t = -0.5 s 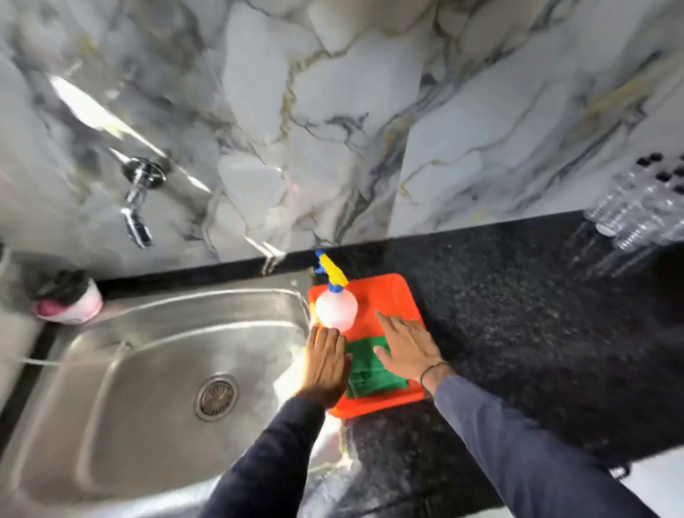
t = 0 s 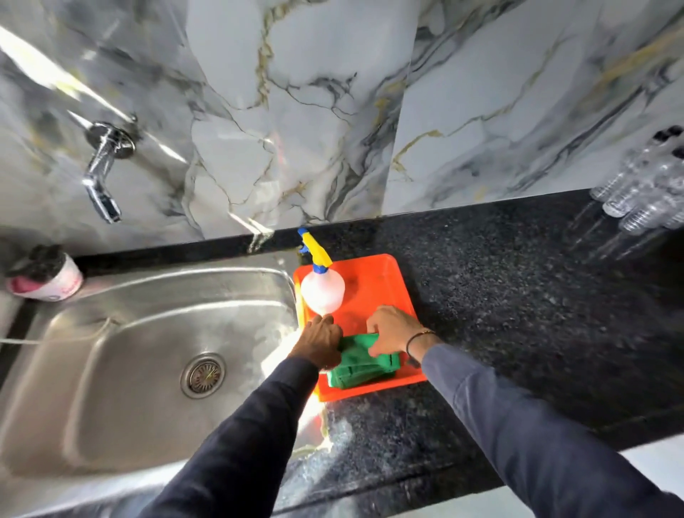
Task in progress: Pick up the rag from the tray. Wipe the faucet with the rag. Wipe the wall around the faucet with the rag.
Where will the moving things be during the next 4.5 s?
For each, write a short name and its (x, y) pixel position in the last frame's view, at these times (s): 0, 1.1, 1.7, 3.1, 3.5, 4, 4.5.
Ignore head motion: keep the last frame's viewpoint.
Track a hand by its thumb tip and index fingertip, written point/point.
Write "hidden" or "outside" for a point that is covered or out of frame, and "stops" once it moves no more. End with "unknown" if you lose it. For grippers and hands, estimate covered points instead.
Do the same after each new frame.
green rag: (362, 362) (80, 104) (120, 156) (103, 239) outside outside (95, 149)
left hand: (332, 346)/(332, 336) (11, 97)/(1, 39) (35, 81)/(36, 37) (32, 173)/(34, 138) outside/(54, 213) (39, 137)/(48, 122) (101, 149)/(115, 156)
right hand: (378, 352)/(378, 344) (111, 138)/(102, 113) (129, 171)/(137, 150) (123, 254)/(126, 234) (8, 208)/(29, 195) (69, 19)/outside (84, 12)/outside

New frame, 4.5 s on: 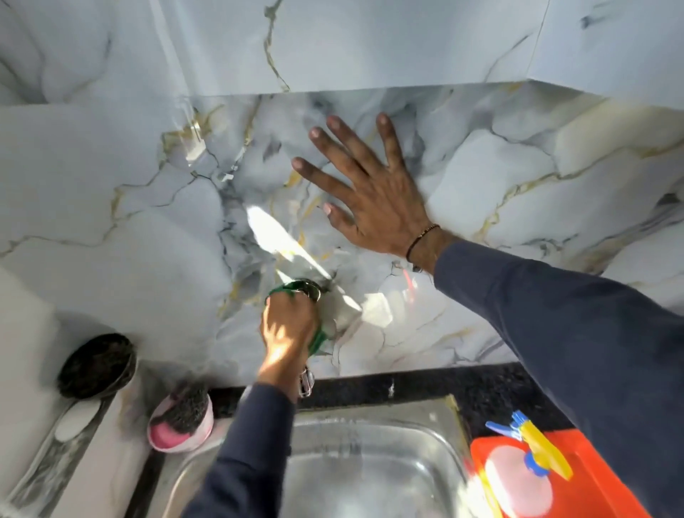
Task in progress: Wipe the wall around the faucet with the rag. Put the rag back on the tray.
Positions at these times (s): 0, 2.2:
green rag: (303, 315) outside
left hand: (300, 310)/(304, 311) outside
right hand: (332, 192)/(306, 146) outside

